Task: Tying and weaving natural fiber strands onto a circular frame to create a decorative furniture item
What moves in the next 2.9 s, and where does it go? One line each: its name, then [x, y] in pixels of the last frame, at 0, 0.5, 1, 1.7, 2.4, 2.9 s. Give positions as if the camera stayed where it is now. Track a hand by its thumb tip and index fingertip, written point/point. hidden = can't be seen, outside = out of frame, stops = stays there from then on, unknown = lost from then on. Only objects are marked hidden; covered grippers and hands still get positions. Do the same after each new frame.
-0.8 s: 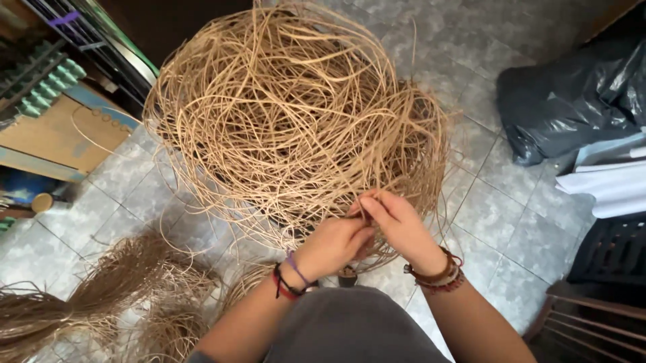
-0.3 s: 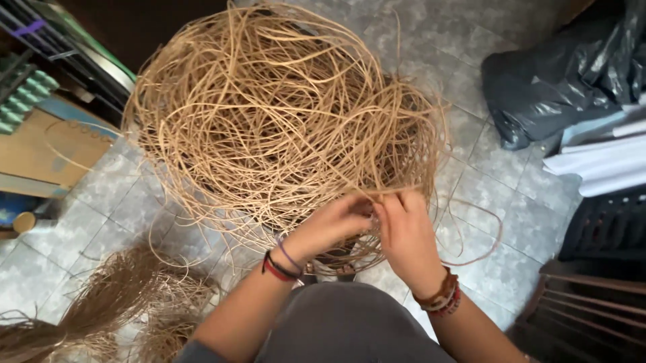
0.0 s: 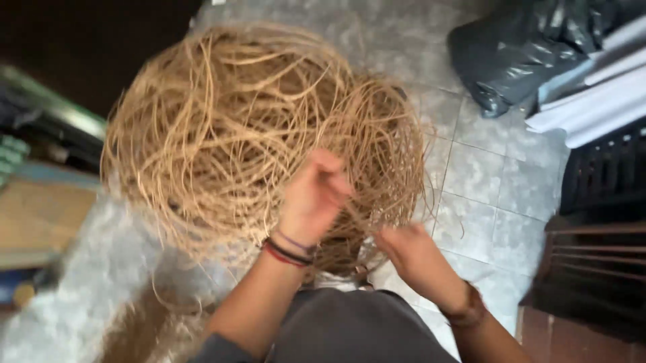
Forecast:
thin tan fiber strand: [358, 217] [358, 199] [338, 196] [316, 162] [303, 203] [291, 205]
left hand: [326, 152]/[332, 166] [330, 148]/[349, 172] [327, 161]/[339, 178] [279, 262]/[276, 274] [304, 224]/[307, 223] [274, 290]/[267, 275]
right hand: [376, 244]/[383, 248] [369, 222]/[365, 231] [328, 227]/[335, 199] [334, 144]/[320, 162] [312, 160]/[299, 178] [300, 192]/[310, 217]

